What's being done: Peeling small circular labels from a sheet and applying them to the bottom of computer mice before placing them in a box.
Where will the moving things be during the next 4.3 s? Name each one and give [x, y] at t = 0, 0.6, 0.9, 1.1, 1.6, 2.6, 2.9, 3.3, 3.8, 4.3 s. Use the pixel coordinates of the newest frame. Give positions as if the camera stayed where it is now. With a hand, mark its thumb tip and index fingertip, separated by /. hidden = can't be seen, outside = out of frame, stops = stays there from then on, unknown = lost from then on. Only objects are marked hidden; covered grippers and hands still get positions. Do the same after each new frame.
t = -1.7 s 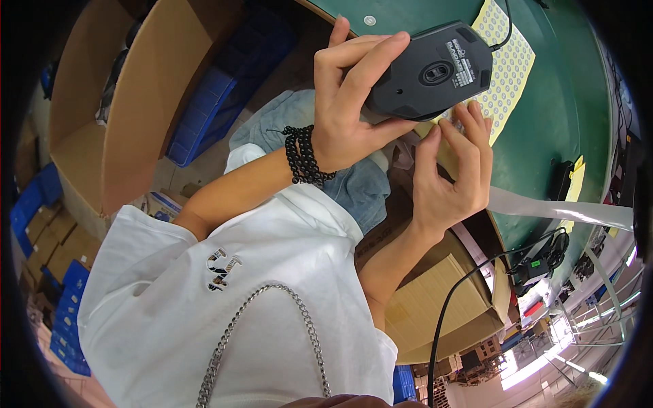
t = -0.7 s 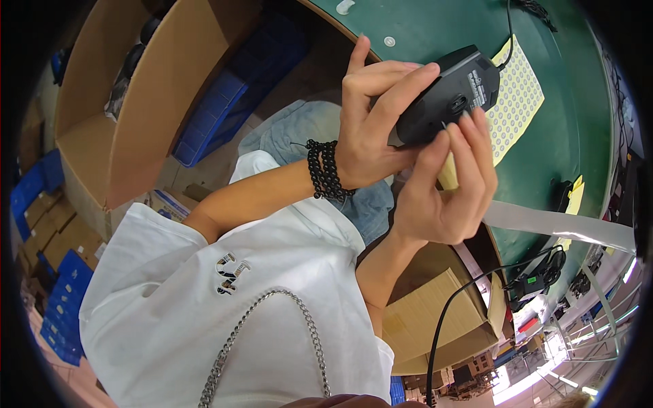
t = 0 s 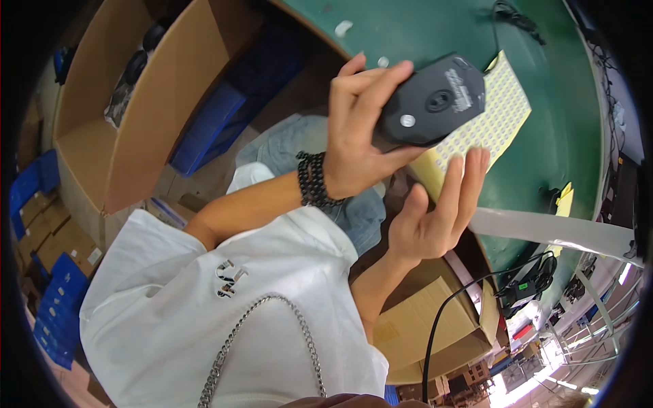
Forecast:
black wired mouse: [432, 102] [308, 262] [363, 271] [366, 323] [449, 341] hidden hidden hidden hidden hidden
small round sticker: [407, 120] [318, 201] hidden hidden hidden hidden hidden hidden hidden hidden
left hand: [425, 135]/[406, 62] [312, 262]/[361, 194] [342, 252]/[342, 249] [367, 315]/[367, 315] [375, 264]/[380, 266] [384, 234]/[380, 230] [379, 228]/[378, 222] [376, 216]/[374, 211] [376, 220]/[374, 213] [372, 41]/[378, 40]
right hand: [408, 172]/[435, 152] [372, 220]/[384, 193] [358, 305]/[383, 274] [352, 332]/[368, 315] [448, 351]/[450, 344] [488, 347]/[488, 342] [563, 302]/[589, 303] unknown

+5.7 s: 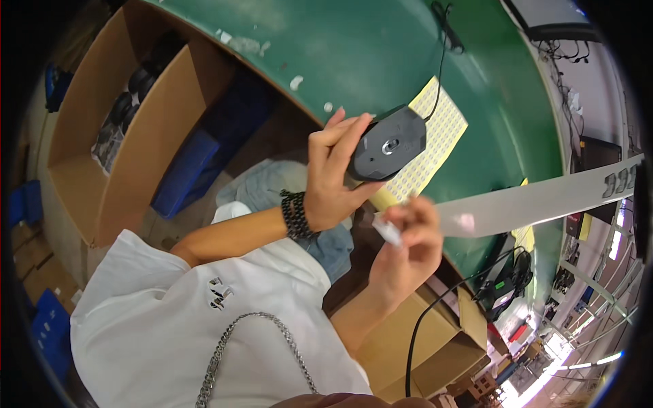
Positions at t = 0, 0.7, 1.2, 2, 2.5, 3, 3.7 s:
black printed product label: [388, 232] [410, 146] [409, 143] [410, 143] [410, 143] [409, 140] [410, 137]
left hand: [383, 175]/[368, 115] [388, 172]/[363, 128] [387, 175]/[365, 130] [385, 173]/[367, 131] [387, 173]/[363, 130] [386, 172]/[367, 131] [388, 174]/[365, 125]
right hand: [390, 237]/[404, 236] [416, 160]/[442, 145] [413, 155]/[443, 143] [414, 154]/[446, 143] [415, 154]/[443, 142] [414, 148]/[441, 139] [404, 198]/[415, 190]

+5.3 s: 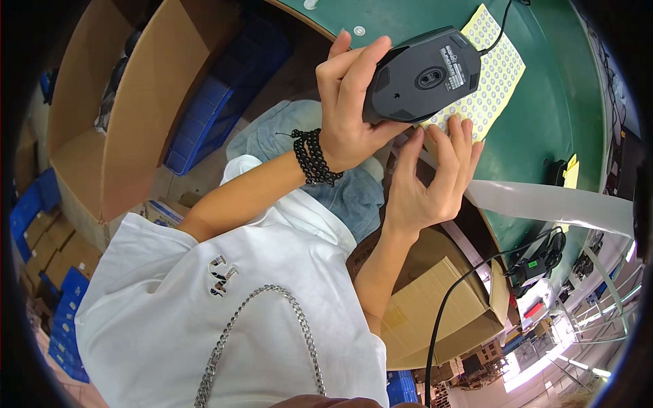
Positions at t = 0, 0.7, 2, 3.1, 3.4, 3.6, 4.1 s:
black wired mouse: [423, 76] [428, 77] hidden [383, 362] [449, 327] [446, 313] [449, 310]
small round sticker: [423, 125] [443, 126] hidden hidden hidden hidden hidden
right hand: [423, 137]/[434, 128] [432, 133]/[442, 125] [471, 111]/[556, 136] [391, 369]/[390, 351] [457, 339]/[450, 335] [461, 311]/[453, 307] [467, 307]/[459, 303]

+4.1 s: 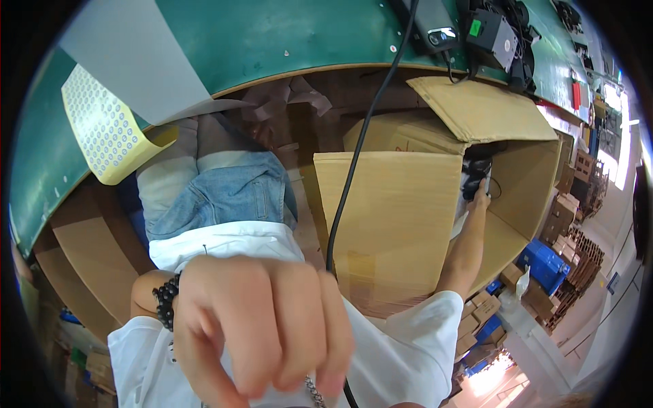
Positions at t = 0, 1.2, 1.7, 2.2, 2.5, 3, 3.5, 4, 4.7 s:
left hand: outside/[262, 365] [170, 219]/[131, 231] [160, 248]/[146, 274] [171, 274]/[156, 287] [186, 291]/[161, 291] [192, 305]/[161, 296] [195, 295]/[166, 293] [177, 240]/[166, 242] [92, 353]/[98, 357]
right hand: [493, 159]/[482, 163] [237, 243]/[229, 221] [180, 295]/[185, 266] [207, 336]/[197, 292] [227, 348]/[200, 302] [248, 358]/[205, 316] [250, 357]/[206, 317] [293, 259]/[250, 286] [266, 217]/[233, 244]

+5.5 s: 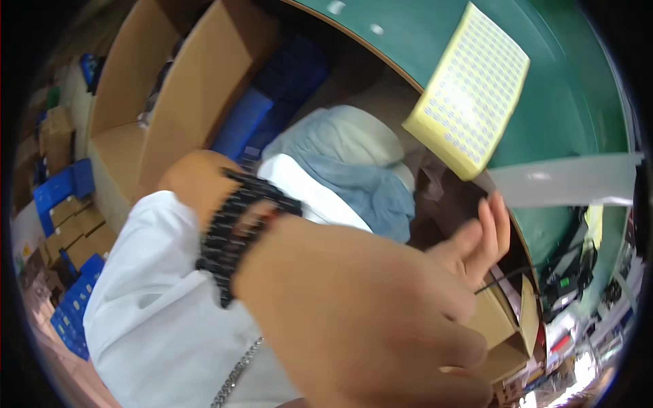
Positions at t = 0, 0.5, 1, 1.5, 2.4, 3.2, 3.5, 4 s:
black wired mouse: hidden hidden hidden hidden hidden outside [403, 35] [405, 36]
left hand: [425, 371]/[421, 377] [449, 275]/[469, 278] [432, 113]/[464, 83] [422, 128]/[463, 88] unknown
right hand: [478, 218]/[476, 205] [454, 142]/[464, 128] [449, 129]/[456, 117] [445, 147]/[446, 145] [457, 172]/[458, 169] [430, 109]/[440, 110] [396, 71]/[402, 62] [391, 64]/[403, 51]

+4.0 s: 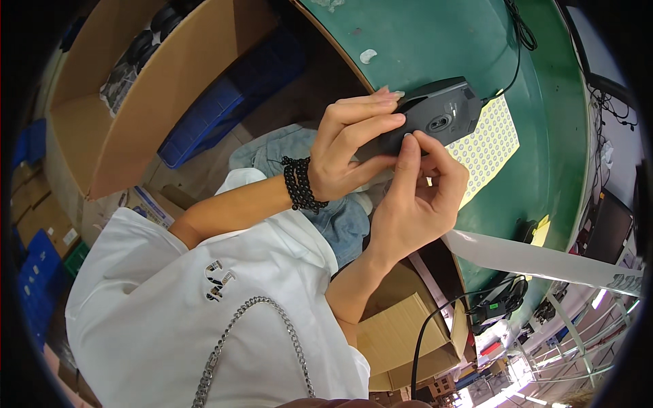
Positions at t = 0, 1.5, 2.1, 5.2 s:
black wired mouse: [428, 119] [412, 111] [425, 115] [429, 118]
small round sticker: [410, 134] [386, 123] [398, 136] [402, 139]
black printed product label: hidden [614, 257] [451, 118] [455, 109]
left hand: [401, 155]/[402, 120] [390, 146]/[383, 99] [406, 155]/[394, 114] [408, 157]/[401, 118]
right hand: [405, 143]/[422, 136] [610, 270]/[613, 277] [455, 136]/[467, 138] [464, 124]/[484, 131]

